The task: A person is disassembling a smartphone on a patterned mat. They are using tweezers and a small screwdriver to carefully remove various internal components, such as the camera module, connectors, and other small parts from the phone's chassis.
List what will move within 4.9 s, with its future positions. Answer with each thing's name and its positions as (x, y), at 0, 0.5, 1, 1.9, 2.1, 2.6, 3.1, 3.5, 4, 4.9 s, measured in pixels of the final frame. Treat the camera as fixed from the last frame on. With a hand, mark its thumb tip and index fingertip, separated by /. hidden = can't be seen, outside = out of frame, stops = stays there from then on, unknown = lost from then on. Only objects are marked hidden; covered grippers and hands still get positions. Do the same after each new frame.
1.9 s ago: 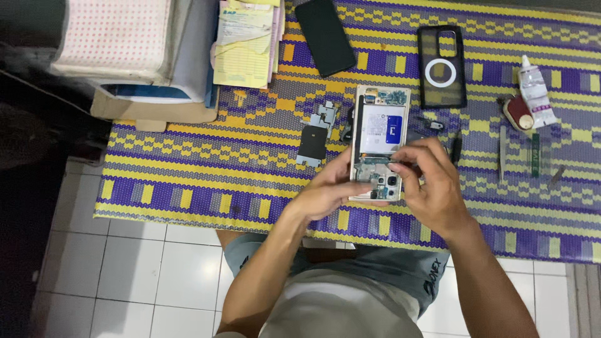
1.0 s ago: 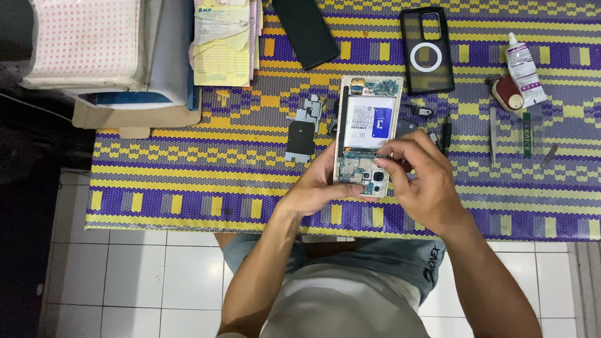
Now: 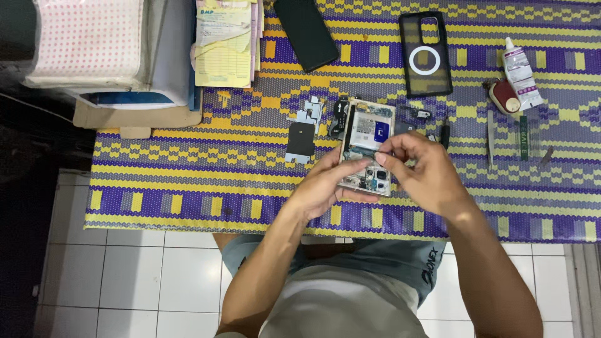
opened white smartphone chassis: (367, 147) (369, 140) (369, 145) (357, 138) (346, 146) (360, 152) (358, 157) (359, 162) (357, 165) (349, 169)
green phone motherboard: (363, 170) (359, 171) (358, 177) (339, 117) (334, 128) (365, 142) (366, 143) (370, 145) (368, 146) (360, 152)
left hand: (369, 166)/(371, 149) (353, 143)/(356, 136) (360, 156)/(359, 136) (342, 152)/(336, 123) (359, 161)/(321, 119) (367, 172)/(331, 124) (366, 177)/(345, 125) (360, 174)/(339, 117) (360, 174)/(338, 111) (362, 150)/(343, 122)
right hand: (382, 163)/(380, 157) (378, 161)/(381, 154) (374, 175)/(379, 161) (399, 173)/(398, 155) (383, 192)/(386, 168) (380, 155)/(378, 140) (382, 143)/(386, 138) (378, 168)/(380, 138) (374, 171)/(377, 136) (363, 186)/(370, 152)

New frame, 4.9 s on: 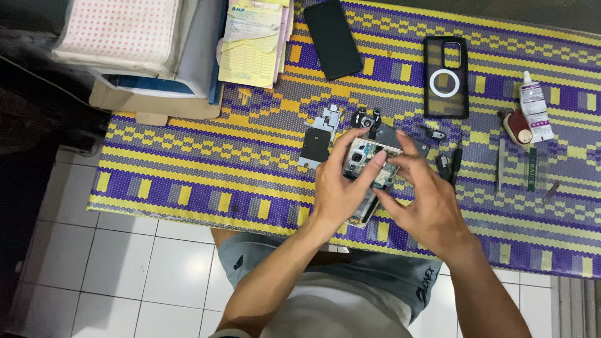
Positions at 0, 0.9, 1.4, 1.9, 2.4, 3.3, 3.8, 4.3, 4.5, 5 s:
opened white smartphone chassis: (368, 181) (368, 183) (367, 184) (371, 186) (376, 189) (373, 197) (371, 197) (364, 191) (360, 187) (360, 187)
green phone motherboard: (380, 165) (381, 167) (382, 168) (386, 166) (393, 166) (392, 176) (438, 159) (428, 174) (416, 177) (397, 183)
left hand: (385, 164)/(368, 134) (388, 164)/(374, 136) (388, 164)/(372, 135) (363, 156)/(369, 133) (354, 154)/(385, 145) (359, 160)/(391, 146) (354, 161)/(386, 144) (374, 177)/(355, 127) (382, 180)/(386, 162) (376, 180)/(378, 181)
right hand: (379, 199)/(390, 167) (382, 198)/(392, 167) (380, 199)/(391, 167) (385, 200)/(395, 164) (392, 199)/(394, 160) (390, 215)/(399, 173) (434, 189)/(442, 150) (449, 189)/(425, 192) (439, 192)/(421, 205) (411, 203)/(393, 200)

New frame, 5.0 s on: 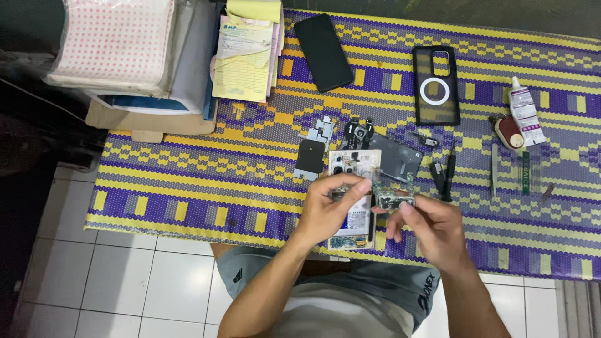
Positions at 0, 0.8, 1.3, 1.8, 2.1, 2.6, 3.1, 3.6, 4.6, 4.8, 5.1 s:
opened white smartphone chassis: (353, 199) (336, 217) (333, 211) (333, 205) (332, 206) (337, 203) (350, 186) (356, 193) (363, 200) stops
green phone motherboard: (391, 195) (388, 103) (378, 112) (395, 111) (394, 111) (393, 117) stops
left hand: (372, 191)/(373, 192) (344, 216)/(299, 152) (349, 209)/(304, 149) (347, 200)/(314, 150) (348, 202)/(313, 149) (351, 201)/(311, 144) (355, 207)/(332, 152) (360, 206)/(346, 158) (365, 214)/(351, 167) (365, 216)/(353, 168) (362, 202)/(355, 182)
right hand: (408, 213)/(390, 210) (399, 106)/(404, 104) (395, 115)/(398, 112) (401, 127)/(404, 127) (400, 134)/(395, 125) (394, 170)/(386, 161) (375, 225)/(370, 216) (375, 229)/(371, 232) (370, 208)/(369, 192) stops

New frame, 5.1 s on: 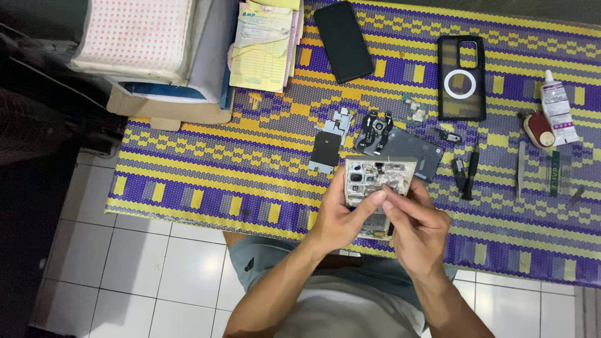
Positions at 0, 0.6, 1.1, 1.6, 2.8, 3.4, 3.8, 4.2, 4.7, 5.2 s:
opened white smartphone chassis: (377, 197) (379, 195) (381, 197) (384, 199) (370, 189) (371, 196) (350, 168) (333, 154) (375, 216) (368, 209)
left hand: (380, 199)/(373, 178) (387, 201)/(379, 167) (386, 207)/(380, 167) (388, 209)/(381, 168) (374, 193)/(366, 151) (375, 195)/(367, 148) (354, 175)/(336, 136) (331, 161)/(313, 139) (300, 186)/(386, 211) (373, 217)/(387, 190)
right hand: (386, 207)/(387, 193) (391, 201)/(391, 181) (399, 205)/(397, 184) (407, 190)/(426, 168) (391, 190)/(391, 182) (392, 193)/(391, 190) (397, 190)/(394, 174) (385, 200)/(381, 180) (401, 170)/(382, 161) (547, 152)/(561, 167)

